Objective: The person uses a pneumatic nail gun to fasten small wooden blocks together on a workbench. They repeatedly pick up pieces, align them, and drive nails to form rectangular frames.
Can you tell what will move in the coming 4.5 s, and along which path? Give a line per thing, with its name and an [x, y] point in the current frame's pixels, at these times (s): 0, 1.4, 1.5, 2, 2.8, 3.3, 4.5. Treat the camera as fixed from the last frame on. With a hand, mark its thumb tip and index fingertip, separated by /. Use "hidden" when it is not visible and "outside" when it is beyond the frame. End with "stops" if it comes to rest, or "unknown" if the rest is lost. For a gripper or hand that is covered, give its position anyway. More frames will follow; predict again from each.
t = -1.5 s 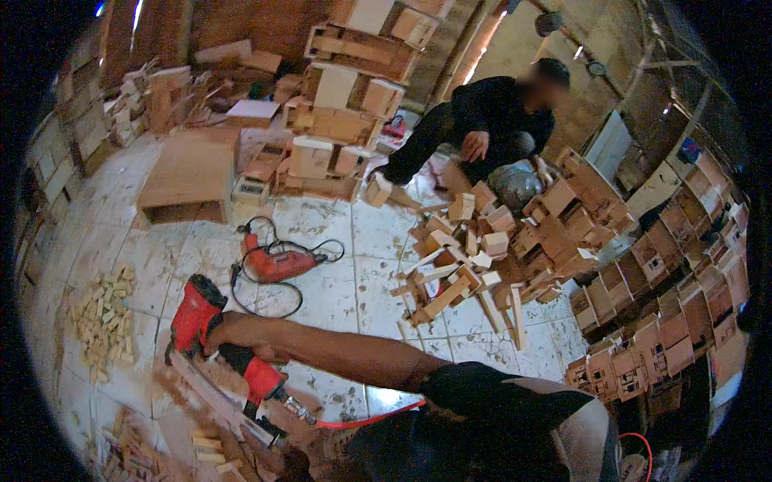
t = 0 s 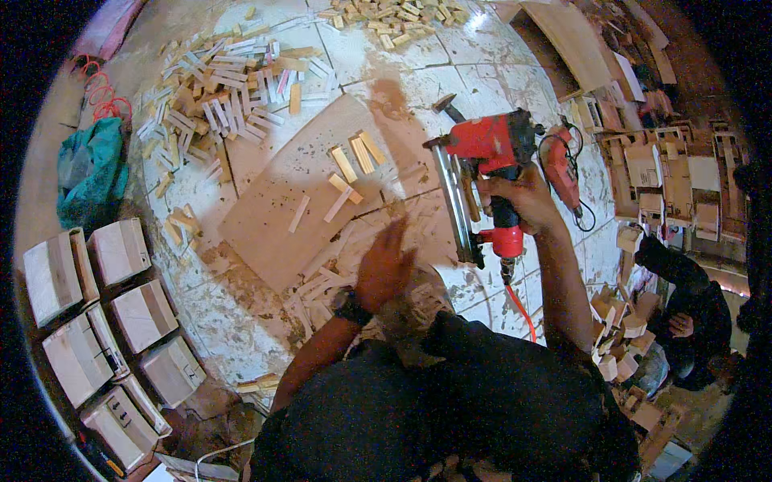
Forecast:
red pneumatic nail gun: [489, 181] [452, 203] stops
pliers with yellow-brown handles: hidden [467, 171] [466, 171] [495, 159] [428, 186] [434, 203] [493, 164]
thin white wooden strip: [299, 213] [369, 183] [373, 182] [396, 157] [399, 153] [403, 170] [342, 198]
left hand: [415, 252]/[403, 219] [365, 196]/[365, 185] [369, 195]/[370, 184] [390, 174]/[391, 160] [383, 187]/[388, 151] [388, 193]/[396, 171] [337, 205]/[341, 205]
right hand: [481, 186]/[483, 172] [466, 192]/[473, 178] [469, 187]/[477, 171] [493, 181]/[499, 163] [453, 226]/[442, 186] [452, 248]/[444, 204] [501, 190]/[505, 170]

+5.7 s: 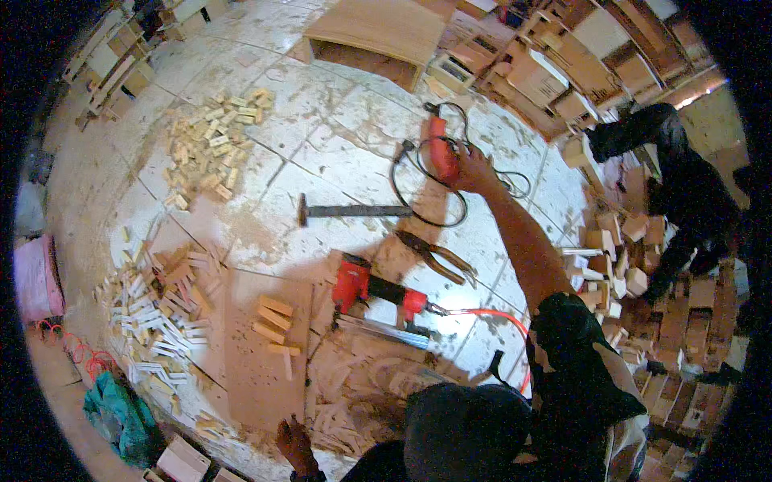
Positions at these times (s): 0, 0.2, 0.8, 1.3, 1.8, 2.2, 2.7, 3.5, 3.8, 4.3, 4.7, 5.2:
red pneumatic nail gun: [376, 294] [376, 294] [376, 294] [376, 294] [376, 294] [376, 294] [376, 294] [376, 294] [376, 294] [367, 305] [342, 326] [285, 369]
red corded electric drill: [446, 158] [442, 158] [305, 125] [315, 120] stops
pliers with yellow-brown handles: [434, 254] [434, 254] [434, 254] [434, 254] [418, 244] [405, 235] [344, 206] [280, 222] stops
black-handled hammer: [352, 211] [352, 211] [352, 211] [352, 211] [330, 211] [325, 222] stops
thin white wooden strip: hidden hidden hidden hidden [280, 414] [287, 406] [290, 395] [289, 385] [294, 380] [285, 345] [288, 343] [291, 342]
left hand: [295, 425]/[288, 417] [301, 441]/[292, 431] [286, 460]/[292, 458] [277, 435]/[284, 434] [278, 416]/[285, 412] [286, 409]/[290, 401] [291, 398]/[292, 390] [294, 390]/[299, 384] [295, 381]/[295, 374] [286, 351]/[285, 350] [288, 346]/[293, 347] [289, 345]/[295, 346]
right hand: [446, 188]/[458, 143] [441, 186]/[445, 144] [318, 143]/[312, 109] [377, 200]/[382, 177] [375, 231]/[381, 198] [404, 237]/[412, 210] [351, 215]/[353, 201] [347, 211]/[363, 204] [377, 285]/[377, 272] [380, 298]/[372, 286] [374, 328]/[358, 306] [315, 366]/[306, 348]

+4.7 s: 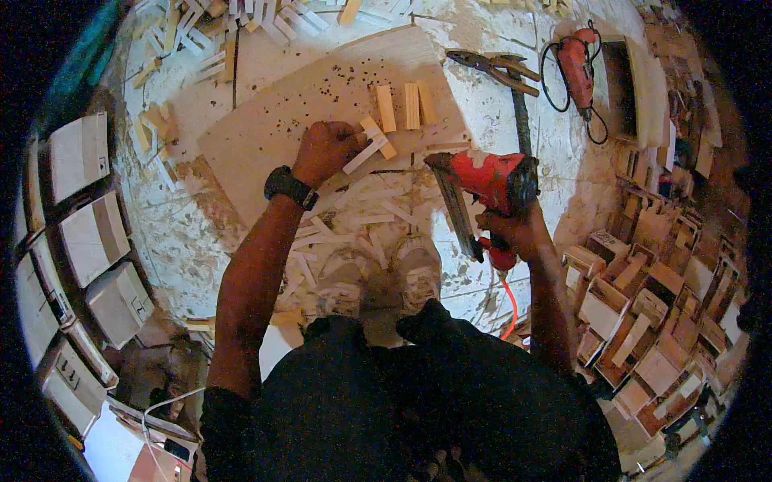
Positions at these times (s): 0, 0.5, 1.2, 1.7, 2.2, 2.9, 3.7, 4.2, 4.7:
red pneumatic nail gun: [486, 195] [434, 169] [413, 161] [412, 159] [472, 167] [509, 186] [526, 207] [520, 205] [508, 203]
T-shaped wooden block and strip piece: [376, 141] [376, 141] [376, 141] [376, 141] [379, 140] [287, 25] hidden hidden hidden
thin white wooden strip: [365, 135] [370, 137] [368, 141] [369, 142] [376, 137] [287, 30] hidden hidden hidden
small yellow wooden block: [386, 107] [386, 107] [386, 107] [386, 107] [386, 107] [386, 107] [386, 107] [355, 141] [366, 141]
left hand: [365, 138]/[359, 142] [369, 139]/[363, 144] [372, 140]/[367, 143] [368, 150]/[362, 153] [370, 148]/[362, 150] [306, 48]/[309, 31] [394, 149]/[410, 103] [359, 149]/[367, 130] [346, 118]/[356, 101]
right hand: [478, 220]/[483, 192] [423, 193]/[430, 169] [408, 188]/[417, 164] [410, 196]/[414, 167] [454, 189]/[465, 168] [488, 193]/[498, 180] [502, 217]/[511, 199] [497, 220]/[508, 199] [488, 218]/[497, 200]

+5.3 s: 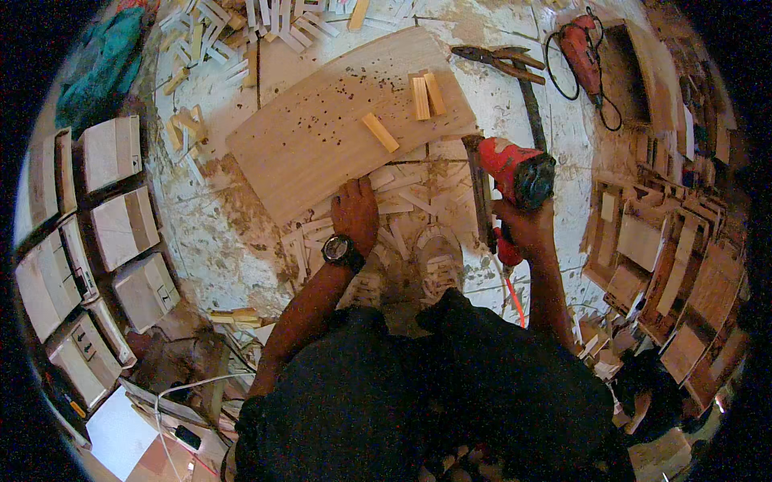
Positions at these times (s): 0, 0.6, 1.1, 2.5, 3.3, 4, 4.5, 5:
red pneumatic nail gun: [509, 183] [489, 174] [444, 161] [423, 151] [418, 150] [499, 173] [478, 171] [445, 170]
left hand: [365, 196]/[361, 181] [361, 154]/[365, 139] [361, 159]/[358, 140] [366, 163]/[365, 142] [364, 161]/[364, 140] [395, 222]/[395, 207] [374, 162]/[373, 155] [373, 161]/[372, 140]
right hand: [498, 203]/[504, 186] [475, 199]/[483, 174] [430, 193]/[437, 177] [409, 181]/[417, 154] [406, 181]/[413, 159] [483, 198]/[493, 176] [460, 198]/[472, 195] [431, 201]/[440, 175]

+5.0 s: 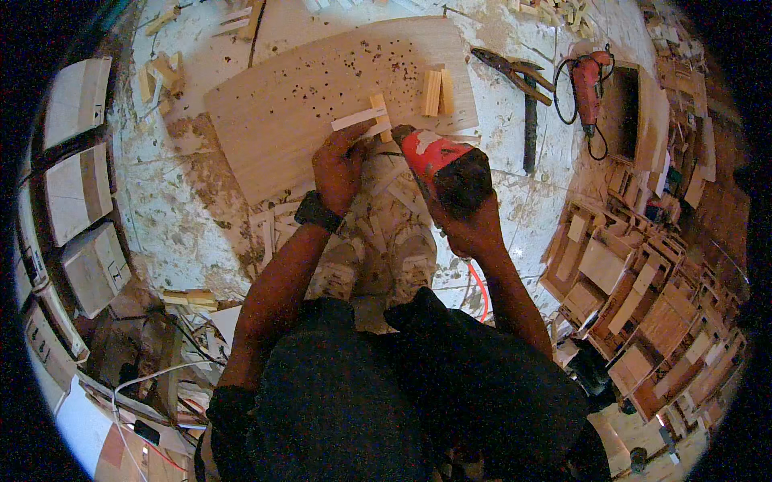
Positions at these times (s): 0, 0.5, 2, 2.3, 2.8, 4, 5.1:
red pneumatic nail gun: [446, 174] [431, 164] [427, 163] [481, 159] [489, 168] stops
black-handled hammer: [531, 124] [531, 124] [531, 124] [531, 124] [531, 124] [574, 154] [395, 122]
small yellow wooden block: [381, 117] [381, 117] [381, 117] [385, 118] [378, 115] [367, 91] [373, 79]
thin white wooden strip: [357, 118] [357, 118] [357, 118] [360, 118] [358, 114] [348, 91] [348, 89]
thin white wooden strip: [373, 130] [372, 129] [365, 132] [368, 128] [361, 125] [349, 102] [357, 96]
left hand: [365, 146]/[369, 124] [359, 147]/[370, 124] [353, 139]/[346, 135] [352, 134]/[349, 132] [343, 129]/[338, 132] [328, 108]/[325, 111] [344, 92]/[343, 95]
right hand: [428, 203]/[439, 177] [416, 195]/[426, 177] [414, 197]/[415, 172] [461, 181]/[469, 158] [492, 167]/[482, 163] [560, 147]/[563, 154] [405, 177]/[415, 140]

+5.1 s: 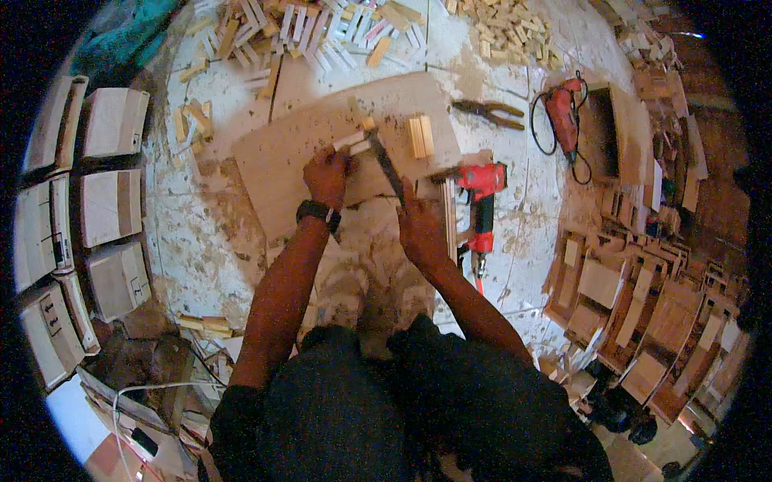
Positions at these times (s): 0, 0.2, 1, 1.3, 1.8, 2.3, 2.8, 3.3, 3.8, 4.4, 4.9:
red pneumatic nail gun: [476, 207] [476, 207] [476, 207] [476, 207] [476, 207] [476, 207] [476, 207] [475, 204] [475, 206] [496, 237] [527, 189]
black-handled hammer: [388, 166] [405, 166] [398, 153] [401, 154] [411, 183] [537, 200] [529, 206] [537, 195] [537, 195] [537, 195] hidden
small yellow wooden block: [416, 137] [416, 137] [416, 137] [416, 137] [416, 137] [416, 137] [416, 137] [406, 114] [391, 164] stops
left hand: [348, 145]/[346, 148] [348, 152]/[347, 157] [350, 149]/[345, 152] [349, 153]/[345, 153] [309, 30]/[312, 28] [266, 204]/[259, 194] [299, 152]/[296, 141] [409, 129]/[394, 111] [380, 165]/[373, 147] [381, 229]/[375, 213] [476, 294]/[506, 252]
right hand: [402, 216]/[408, 183] [408, 207]/[419, 177] [404, 199]/[415, 167] [398, 199]/[411, 167] [401, 221]/[411, 193] [519, 202]/[521, 207] [513, 215]/[519, 208] [477, 204]/[477, 194] [473, 214]/[472, 203] [492, 251]/[491, 232] [520, 184]/[512, 172]

